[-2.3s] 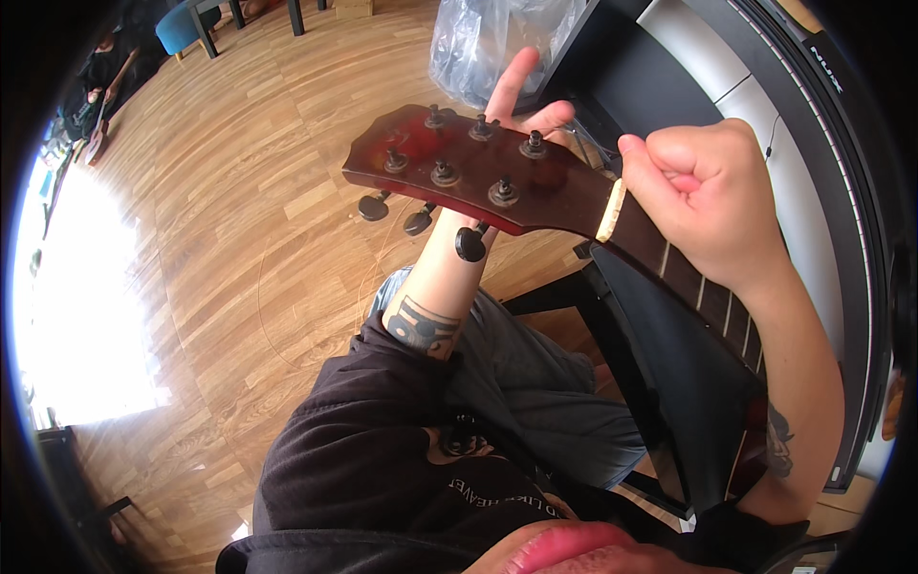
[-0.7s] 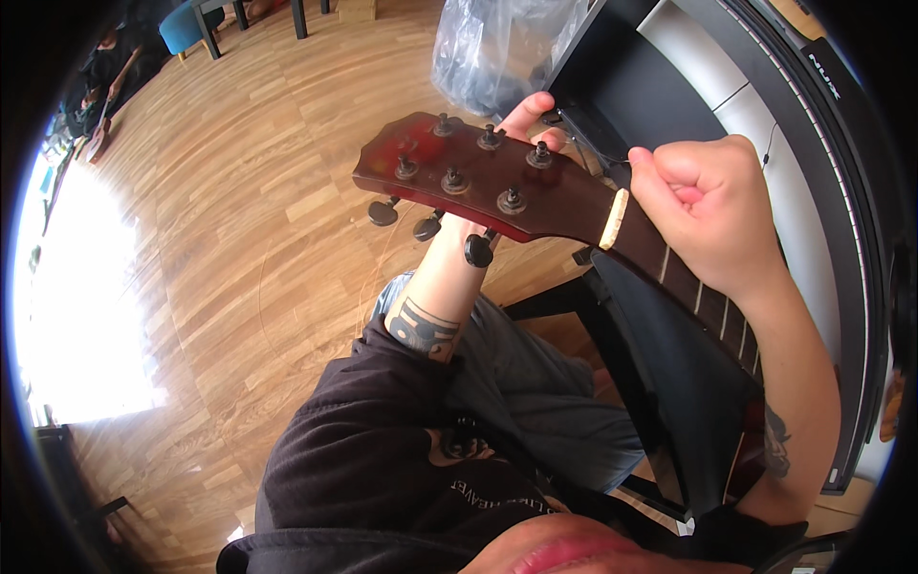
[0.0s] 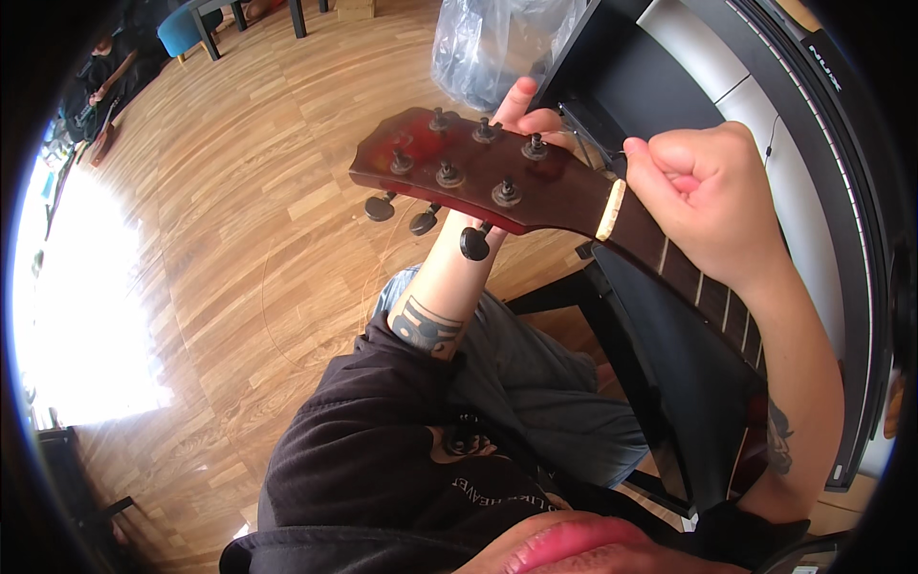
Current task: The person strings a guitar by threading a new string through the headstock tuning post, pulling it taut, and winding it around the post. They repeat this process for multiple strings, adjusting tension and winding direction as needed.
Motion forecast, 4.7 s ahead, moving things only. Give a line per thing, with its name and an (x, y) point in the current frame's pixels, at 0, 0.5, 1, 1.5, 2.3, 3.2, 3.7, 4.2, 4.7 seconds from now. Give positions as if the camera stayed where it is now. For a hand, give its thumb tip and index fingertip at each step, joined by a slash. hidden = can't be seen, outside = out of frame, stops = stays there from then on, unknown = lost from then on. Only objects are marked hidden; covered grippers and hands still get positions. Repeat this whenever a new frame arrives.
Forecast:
left hand: (466, 119)/(530, 77) (448, 128)/(516, 78) (497, 123)/(536, 81) (497, 127)/(540, 86) (500, 120)/(526, 88) (491, 123)/(530, 81) (487, 129)/(542, 92) (515, 128)/(540, 102) (504, 120)/(559, 105)

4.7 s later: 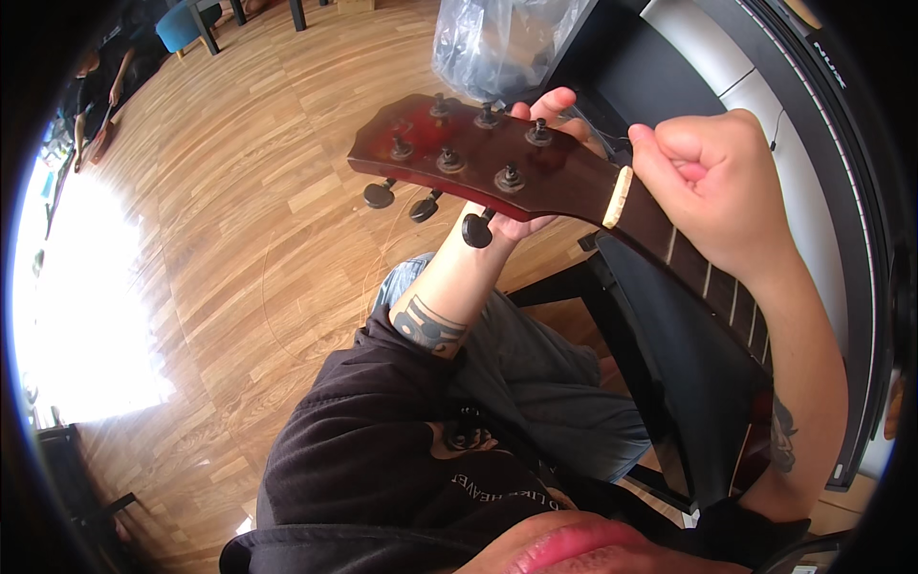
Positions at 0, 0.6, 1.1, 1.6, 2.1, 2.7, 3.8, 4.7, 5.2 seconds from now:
red-brown acoustic guitar: (582, 185) (581, 186) (585, 185) (588, 189) (601, 171) (622, 177) (591, 183) (588, 182) (584, 179)
left hand: (506, 108)/(562, 93) (507, 111)/(548, 74) (487, 125)/(543, 84) (445, 106)/(523, 60) (487, 96)/(524, 78) (476, 109)/(546, 79) (491, 112)/(520, 85) (478, 114)/(545, 84) (490, 111)/(530, 80)
right hand: (639, 138)/(686, 181) (639, 137)/(690, 182) (639, 134)/(703, 183) (642, 140)/(700, 183) (642, 125)/(704, 167) (641, 133)/(698, 172) (637, 127)/(708, 181) unknown

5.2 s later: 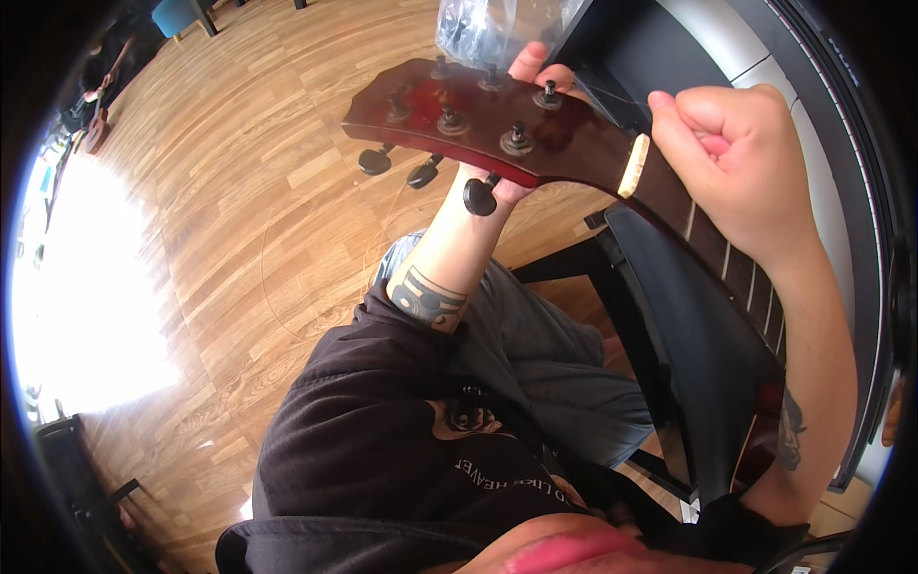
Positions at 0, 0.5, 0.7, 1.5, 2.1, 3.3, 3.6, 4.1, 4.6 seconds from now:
left hand: (497, 79)/(539, 48) (496, 77)/(539, 46) (505, 81)/(556, 59) (500, 81)/(542, 47) (504, 77)/(562, 56) (486, 93)/(553, 61) (482, 96)/(543, 55) (488, 82)/(555, 55) (479, 84)/(549, 46)
right hand: (654, 99)/(731, 159) (658, 108)/(709, 155) (657, 108)/(711, 154) (656, 108)/(712, 157) (654, 97)/(730, 159) stops

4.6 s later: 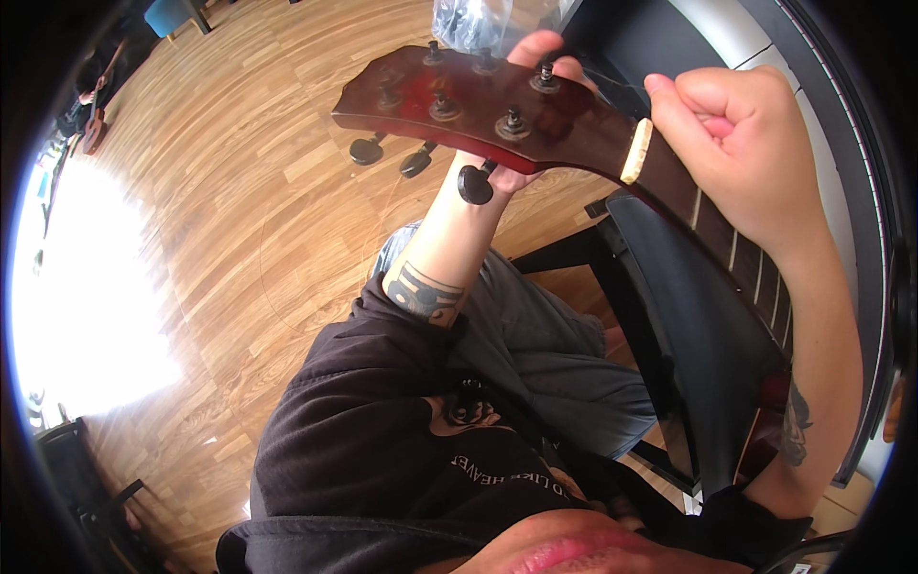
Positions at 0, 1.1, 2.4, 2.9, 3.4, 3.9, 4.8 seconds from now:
red-brown acoustic guitar: (597, 136) (590, 140) (601, 137) (595, 133) (590, 134) (584, 138) (579, 143)
left hand: (474, 70)/(546, 30) (504, 57)/(556, 31) (488, 65)/(543, 41) (495, 68)/(557, 36) (497, 66)/(555, 33) (497, 75)/(534, 47) (504, 62)/(534, 25)
right hand: (652, 86)/(733, 142) (651, 84)/(730, 141) (655, 84)/(720, 143) (656, 84)/(713, 140) (653, 86)/(706, 137) (653, 89)/(702, 137) (651, 93)/(707, 142)

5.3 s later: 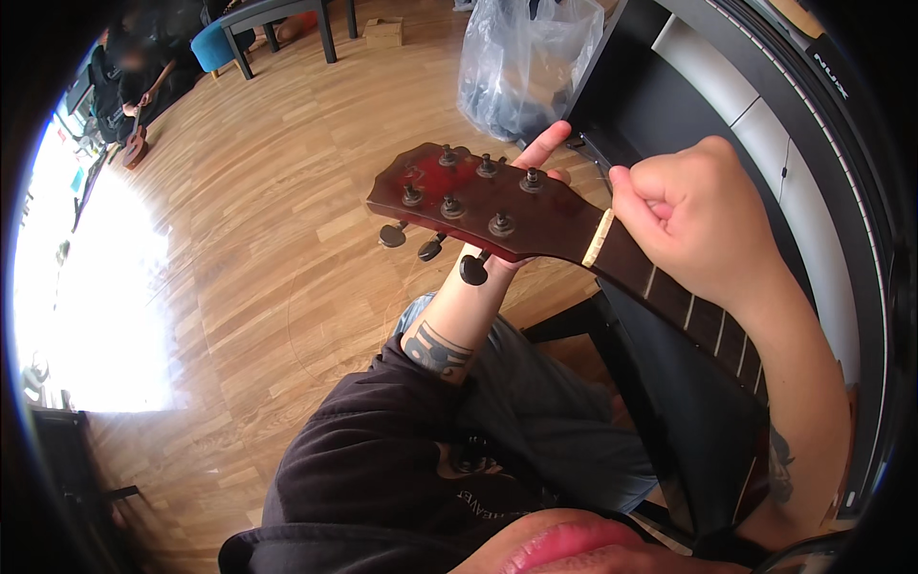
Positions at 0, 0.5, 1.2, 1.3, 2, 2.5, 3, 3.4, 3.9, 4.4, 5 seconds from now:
left hand: (495, 167)/(562, 128) (502, 167)/(550, 126) (508, 160)/(552, 142) (506, 159)/(548, 140) (498, 155)/(534, 134) (520, 166)/(543, 136) (495, 155)/(533, 114) (479, 161)/(519, 124) (483, 159)/(521, 125) (467, 161)/(521, 129) (498, 161)/(528, 131)
right hand: (623, 188)/(661, 215) (623, 187)/(669, 219) (622, 180)/(672, 218) (622, 180)/(673, 218) (620, 180)/(671, 219) (619, 181)/(670, 218) (619, 181)/(672, 219) (620, 179)/(670, 216) (615, 176)/(671, 216) (614, 166)/(681, 212) (618, 164)/(683, 211)

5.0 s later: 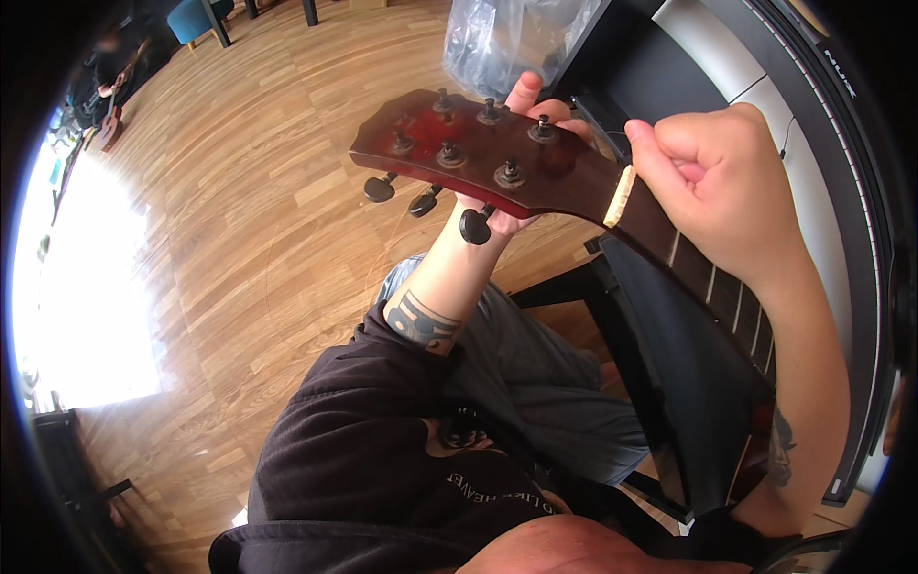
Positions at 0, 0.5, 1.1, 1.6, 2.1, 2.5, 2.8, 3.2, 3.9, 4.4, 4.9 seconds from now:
left hand: (496, 112)/(531, 82) (456, 113)/(525, 72) (466, 108)/(532, 73) (471, 103)/(534, 71) (496, 107)/(546, 75) (508, 109)/(563, 81) (476, 103)/(555, 73) (507, 113)/(548, 87) (515, 116)/(535, 98) (507, 110)/(532, 92) (507, 106)/(527, 81)
right hand: (636, 122)/(704, 178) (637, 122)/(705, 178) (631, 122)/(700, 177) (633, 123)/(699, 178) (631, 122)/(700, 177) (633, 125)/(701, 178) (631, 124)/(699, 179) (632, 123)/(700, 178) (632, 135)/(685, 185) (634, 135)/(672, 179) (633, 119)/(694, 176)

